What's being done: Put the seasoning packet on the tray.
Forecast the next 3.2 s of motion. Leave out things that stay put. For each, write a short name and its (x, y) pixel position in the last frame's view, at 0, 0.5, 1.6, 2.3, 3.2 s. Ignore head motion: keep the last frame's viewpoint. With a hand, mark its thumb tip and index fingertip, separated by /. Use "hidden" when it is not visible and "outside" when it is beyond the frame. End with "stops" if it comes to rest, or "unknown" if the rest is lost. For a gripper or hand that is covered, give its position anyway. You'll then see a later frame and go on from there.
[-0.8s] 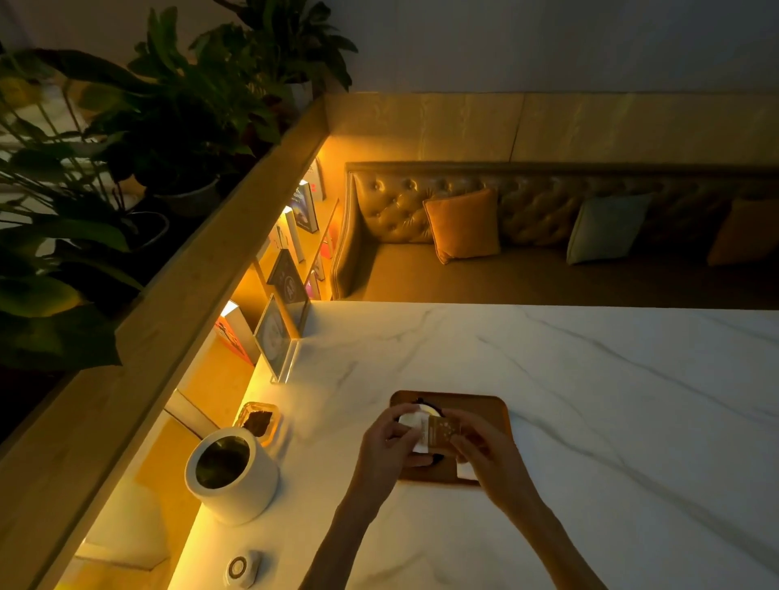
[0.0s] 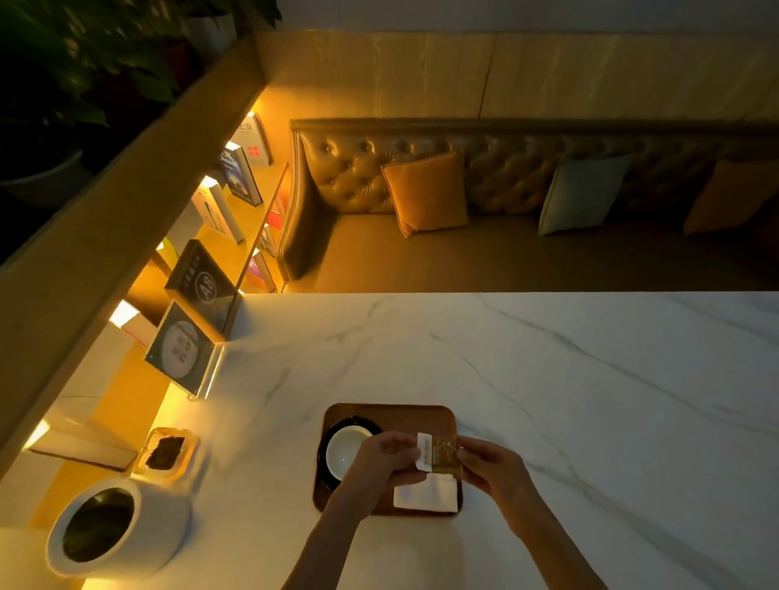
brown and white seasoning packet: (439, 454) (431, 439) (431, 441) (430, 440) (427, 435)
left hand: (420, 452)/(420, 445) (416, 437)/(419, 431) (417, 453)/(426, 429) stops
right hand: (459, 456)/(456, 444) (453, 439)/(442, 444) (430, 456)/(433, 436) (434, 452)/(434, 436) (433, 443)/(435, 428)

